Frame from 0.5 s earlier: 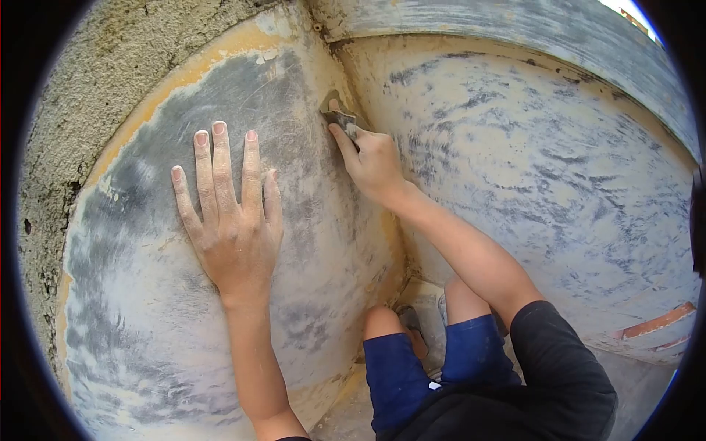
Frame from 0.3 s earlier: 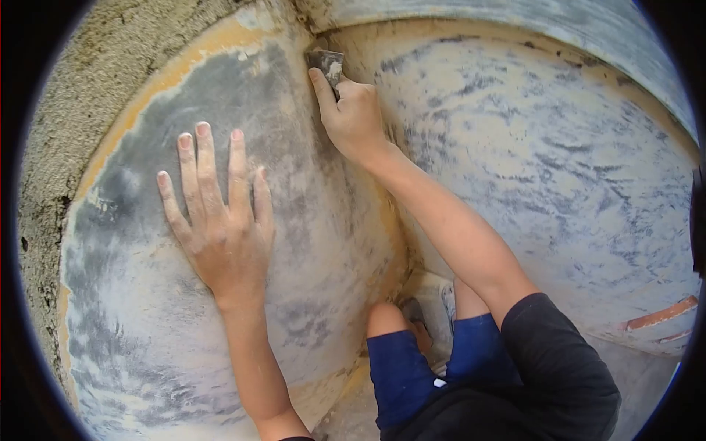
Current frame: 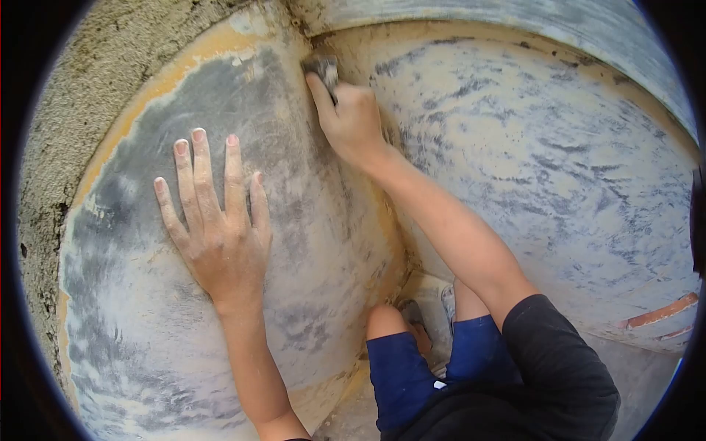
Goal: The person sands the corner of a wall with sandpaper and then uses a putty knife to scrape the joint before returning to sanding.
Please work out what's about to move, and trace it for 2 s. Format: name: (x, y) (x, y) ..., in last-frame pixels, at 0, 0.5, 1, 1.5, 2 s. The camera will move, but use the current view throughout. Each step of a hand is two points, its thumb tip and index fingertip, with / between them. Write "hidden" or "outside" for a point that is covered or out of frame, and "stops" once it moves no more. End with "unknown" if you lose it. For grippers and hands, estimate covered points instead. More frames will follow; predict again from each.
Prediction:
small metal putty knife: (323, 73) (332, 106) (326, 86) (330, 89) (330, 108)
right hand: (314, 83)/(322, 103) (321, 109)/(327, 134) (312, 97)/(322, 118) (316, 98)/(320, 113) (317, 111)/(327, 131)

